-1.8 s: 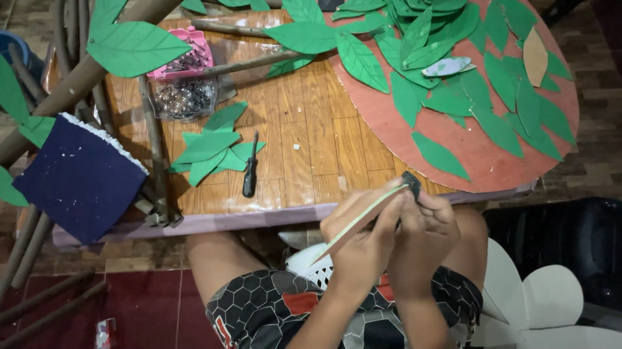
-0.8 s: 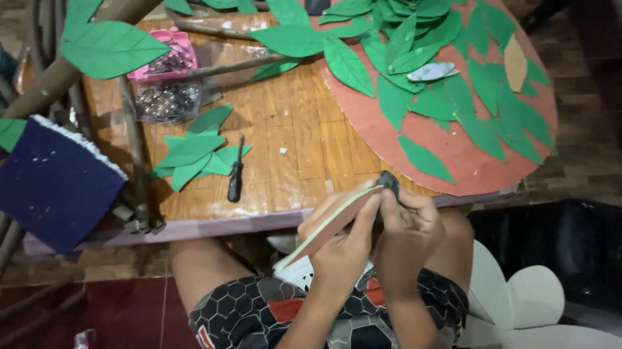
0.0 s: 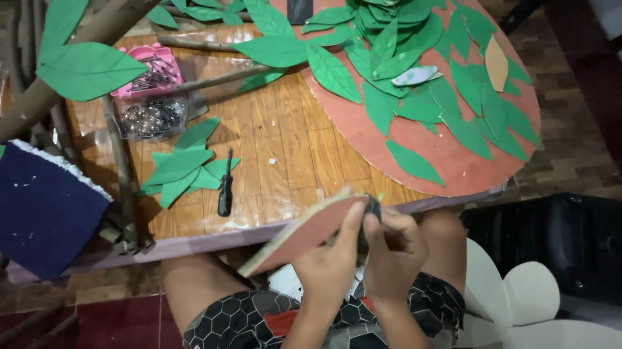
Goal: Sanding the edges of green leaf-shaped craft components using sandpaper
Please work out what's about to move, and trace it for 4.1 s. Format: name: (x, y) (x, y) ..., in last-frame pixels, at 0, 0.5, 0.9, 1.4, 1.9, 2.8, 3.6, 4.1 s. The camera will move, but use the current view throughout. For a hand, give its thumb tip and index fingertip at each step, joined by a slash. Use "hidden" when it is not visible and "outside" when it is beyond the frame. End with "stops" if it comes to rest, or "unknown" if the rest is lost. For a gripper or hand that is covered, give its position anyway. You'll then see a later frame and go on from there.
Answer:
leaf-shaped cutout with salmon and green faces: (305, 232) (329, 212) (343, 225) (334, 199) (321, 203) (335, 200) (333, 202) (329, 206)
folded dark sandpaper: (370, 215) (417, 218) (425, 221) (414, 231) (356, 266) (344, 259) (337, 230) (341, 244)
left hand: (356, 210)/(346, 197) (339, 220)/(341, 185) (373, 263)/(374, 235) (345, 219)/(352, 207) (309, 188)/(327, 202) (318, 181)/(334, 203) (320, 185)/(334, 205) (317, 184)/(326, 209)
right hand: (370, 223)/(378, 222) (421, 219)/(436, 209) (426, 222)/(441, 213) (405, 242)/(430, 240) (365, 267)/(369, 262) (352, 258)/(346, 248) (336, 229)/(340, 223) (331, 234)/(336, 227)

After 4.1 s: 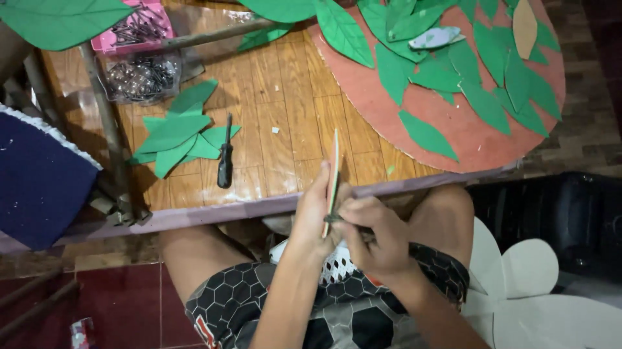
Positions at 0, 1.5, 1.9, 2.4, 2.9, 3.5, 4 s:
leaf-shaped cutout with salmon and green faces: (333, 182) (338, 180) (322, 174) (330, 177) (320, 176) (306, 174) (316, 178)
folded dark sandpaper: (346, 224) (354, 194) (341, 219) (351, 199) (343, 206) (329, 229) (339, 243)
left hand: (320, 158)/(330, 186) (323, 160)/(333, 181) (311, 155)/(320, 179) (316, 160)/(328, 177) (307, 156)/(314, 183) (295, 155)/(319, 167) (301, 159)/(320, 178)
right hand: (335, 214)/(341, 206) (343, 194)/(347, 187) (329, 213)/(335, 209) (335, 199)/(345, 195) (328, 202)/(333, 201) (319, 226)/(330, 219) (328, 244)/(338, 232)

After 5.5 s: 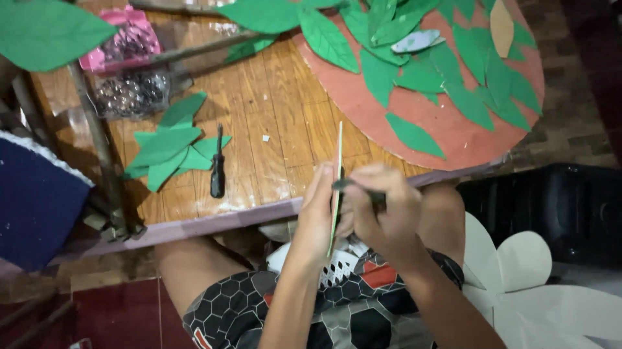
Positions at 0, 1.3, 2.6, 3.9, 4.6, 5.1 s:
leaf-shaped cutout with salmon and green faces: (337, 191) (333, 181) (299, 220) (316, 230) (319, 219) (321, 219)
folded dark sandpaper: (359, 191) (363, 191) (330, 186) (343, 188) (349, 182) (351, 200)
left hand: (327, 164)/(344, 174) (329, 164)/(345, 176) (303, 186)/(312, 194) (316, 188)/(324, 206) (321, 188)/(328, 205) (322, 187)/(331, 206)
right hand: (344, 186)/(350, 184) (347, 184)/(355, 178) (324, 181)/(325, 178) (335, 184)/(338, 184) (344, 179)/(344, 177) (341, 195)/(343, 192)

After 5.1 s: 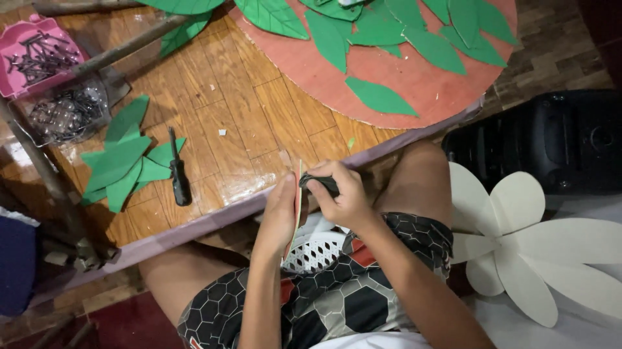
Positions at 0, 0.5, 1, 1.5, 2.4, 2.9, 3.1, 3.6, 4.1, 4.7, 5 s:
leaf-shaped cutout with salmon and green faces: (295, 208) (301, 211) (297, 203) (303, 211) (301, 218) (301, 214) (302, 215) (299, 218) (294, 205) (310, 198) (321, 208)
folded dark sandpaper: (321, 183) (321, 180) (314, 188) (320, 177) (318, 187) (319, 170) (319, 175) (316, 180) (336, 149) (329, 157) (339, 162)
left hand: (290, 175)/(303, 193) (297, 174)/(310, 195) (294, 176)/(311, 189) (297, 174)/(308, 197) (294, 178)/(307, 199) (297, 181)/(309, 202) (295, 179)/(306, 201) (294, 178)/(308, 198) (289, 180)/(301, 198) (306, 182)/(315, 180) (327, 188)/(330, 188)
right hand: (309, 181)/(311, 177) (309, 174)/(314, 174) (300, 182)/(308, 180) (309, 171)/(315, 171) (304, 178)/(312, 178) (306, 169)/(313, 169) (307, 173)/(314, 173) (303, 178)/(312, 176) (327, 147)/(329, 148) (323, 162)/(317, 141) (331, 171)/(327, 146)

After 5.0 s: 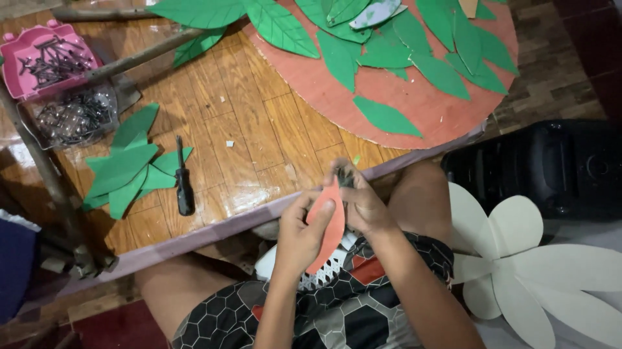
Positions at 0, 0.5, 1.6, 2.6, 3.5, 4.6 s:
leaf-shaped cutout with salmon and green faces: (326, 224) (324, 223) (314, 213) (308, 214) (299, 212) (288, 186)
folded dark sandpaper: (344, 178) (345, 172) (334, 173) (327, 178) (313, 184) (311, 204)
left hand: (333, 204)/(336, 204) (332, 202)/(334, 207) (311, 195)/(321, 197) (304, 194)/(315, 197) (284, 187)/(299, 188) (270, 162)/(288, 162)
right hand: (336, 187)/(333, 162) (327, 189)/(330, 160) (319, 184)/(323, 162) (323, 171)/(314, 169) (308, 177)/(300, 177) (314, 198)/(304, 196)

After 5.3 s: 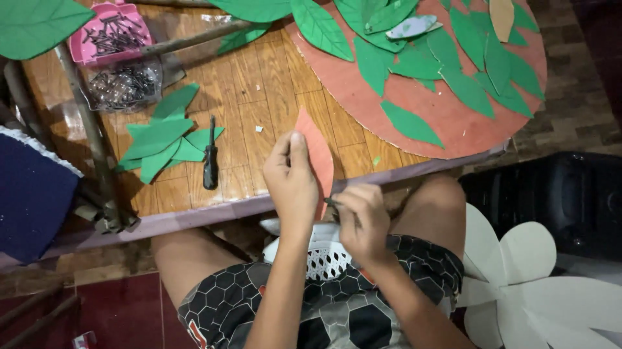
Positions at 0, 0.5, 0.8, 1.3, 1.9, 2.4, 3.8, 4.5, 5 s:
leaf-shaped cutout with salmon and green faces: (316, 162) (306, 158) (303, 156) (300, 154) (289, 149) (297, 161) (320, 209) (331, 215) (327, 213)
folded dark sandpaper: (339, 207) (332, 186) (330, 200) (331, 198) (326, 208) (356, 187) (371, 183) (361, 181) (350, 172)
left hand: (297, 137)/(313, 134) (283, 137)/(300, 135) (278, 138)/(294, 134) (273, 135)/(288, 132) (259, 133)/(279, 141) (271, 138)/(289, 141) (324, 171)/(342, 177) (342, 177)/(344, 175) (340, 177)/(337, 174)
right hand: (339, 192)/(332, 191) (334, 185)/(326, 184) (333, 197)/(323, 194) (329, 195)/(324, 193) (321, 201)/(312, 198) (352, 183)/(346, 180) (365, 179)/(368, 173) (354, 174)/(355, 171) (352, 179)/(348, 175)

